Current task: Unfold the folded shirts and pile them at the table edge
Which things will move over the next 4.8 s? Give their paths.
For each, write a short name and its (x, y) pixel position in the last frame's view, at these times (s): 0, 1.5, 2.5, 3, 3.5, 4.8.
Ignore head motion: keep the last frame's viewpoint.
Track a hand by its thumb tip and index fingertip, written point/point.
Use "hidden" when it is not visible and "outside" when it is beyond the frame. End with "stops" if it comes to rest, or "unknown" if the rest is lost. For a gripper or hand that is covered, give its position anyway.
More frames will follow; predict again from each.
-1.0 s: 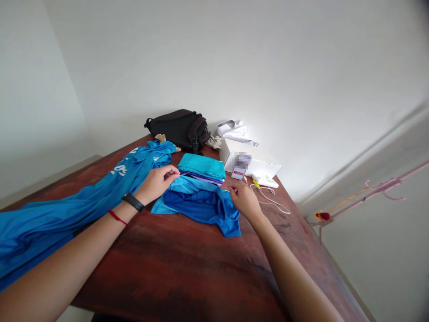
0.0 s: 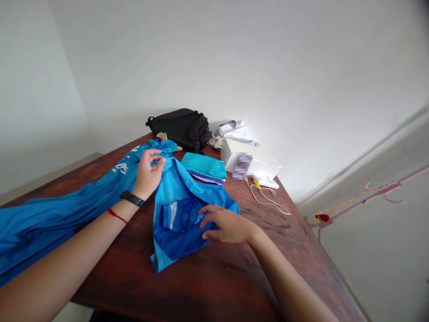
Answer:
blue gradient shirt with white lettering: (188, 213) (188, 219) (185, 217) (209, 225) (232, 201) (159, 207)
left hand: (167, 159)/(162, 154) (182, 214)/(185, 207) (198, 192)/(198, 192) unknown
right hand: (204, 237)/(198, 231) (195, 239)/(196, 227) (200, 222)/(199, 217) (233, 211)/(235, 216) (290, 168)/(282, 167) (191, 223)/(187, 210)

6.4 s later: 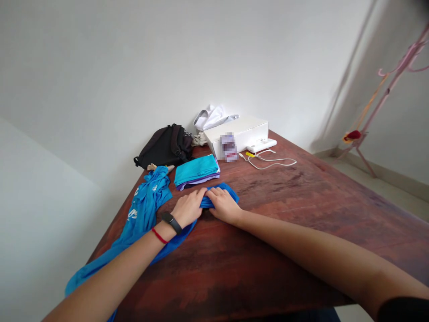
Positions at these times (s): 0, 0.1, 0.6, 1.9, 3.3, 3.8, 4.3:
blue gradient shirt with white lettering: (178, 237) (175, 236) (173, 232) (54, 256) (141, 195) stops
left hand: (199, 205)/(207, 191) (191, 205)/(198, 203) (210, 215)/(211, 188) (85, 186)/(90, 180) (206, 175)/(205, 165) unknown
right hand: (211, 207)/(206, 197) (212, 206)/(207, 199) (214, 204)/(205, 195) (210, 199)/(206, 193) stops

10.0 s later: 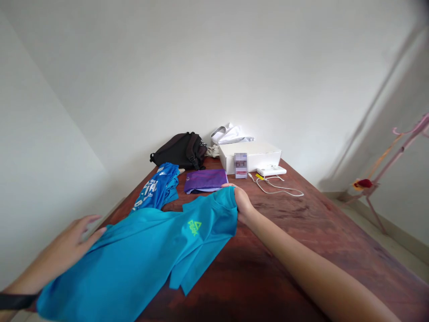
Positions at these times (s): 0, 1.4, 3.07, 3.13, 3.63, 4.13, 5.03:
turquoise shirt with green logo: (144, 255) (131, 229) hidden hidden hidden hidden (131, 228)
left hand: (108, 221)/(111, 211) (158, 151)/(138, 147) unknown
right hand: (225, 190)/(223, 186) (213, 203)/(209, 215) (210, 209)/(210, 217) (210, 209)/(210, 217) (209, 212)/(209, 219) stops

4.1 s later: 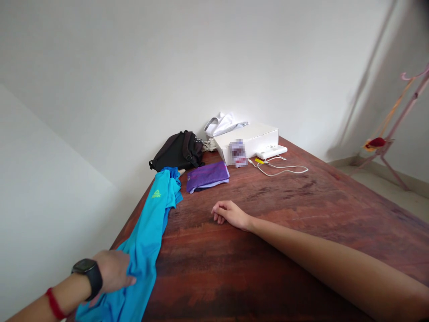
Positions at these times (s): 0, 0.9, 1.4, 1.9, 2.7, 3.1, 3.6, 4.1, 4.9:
dark purple shirt: (208, 175) (208, 175) (197, 169) (193, 205) (184, 207) (190, 203) (195, 204) (196, 204) (199, 203)
right hand: (211, 208)/(213, 215) (210, 209)/(213, 216) (211, 209)/(213, 215) (219, 193)/(216, 196) (216, 198)/(214, 192) (218, 197)/(213, 196) (219, 196)/(216, 201) stops

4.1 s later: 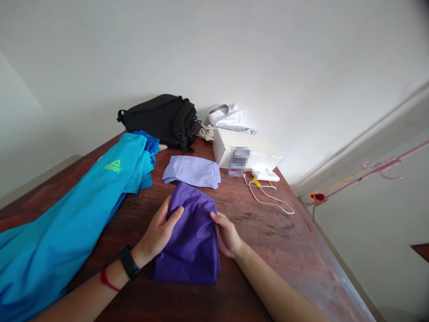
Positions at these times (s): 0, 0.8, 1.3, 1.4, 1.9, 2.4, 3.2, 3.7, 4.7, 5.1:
dark purple shirt: (189, 235) (191, 235) (193, 236) (193, 237) (194, 239) (194, 241) (195, 240) (198, 254) (206, 224) (202, 224)
left hand: (183, 206)/(184, 193) (183, 206)/(185, 194) (183, 206)/(185, 195) (183, 206)/(185, 195) (184, 207)/(185, 194) (184, 208)/(185, 195) (184, 205)/(176, 186) (202, 238)/(202, 221) unknown
right hand: (209, 214)/(202, 214) (210, 215)/(202, 215) (209, 216)/(200, 214) (208, 215)/(200, 214) (208, 215)/(200, 215) (207, 215)/(200, 216) (208, 215)/(200, 214) (217, 221)/(201, 218) (247, 213)/(237, 209) (248, 213)/(243, 207)

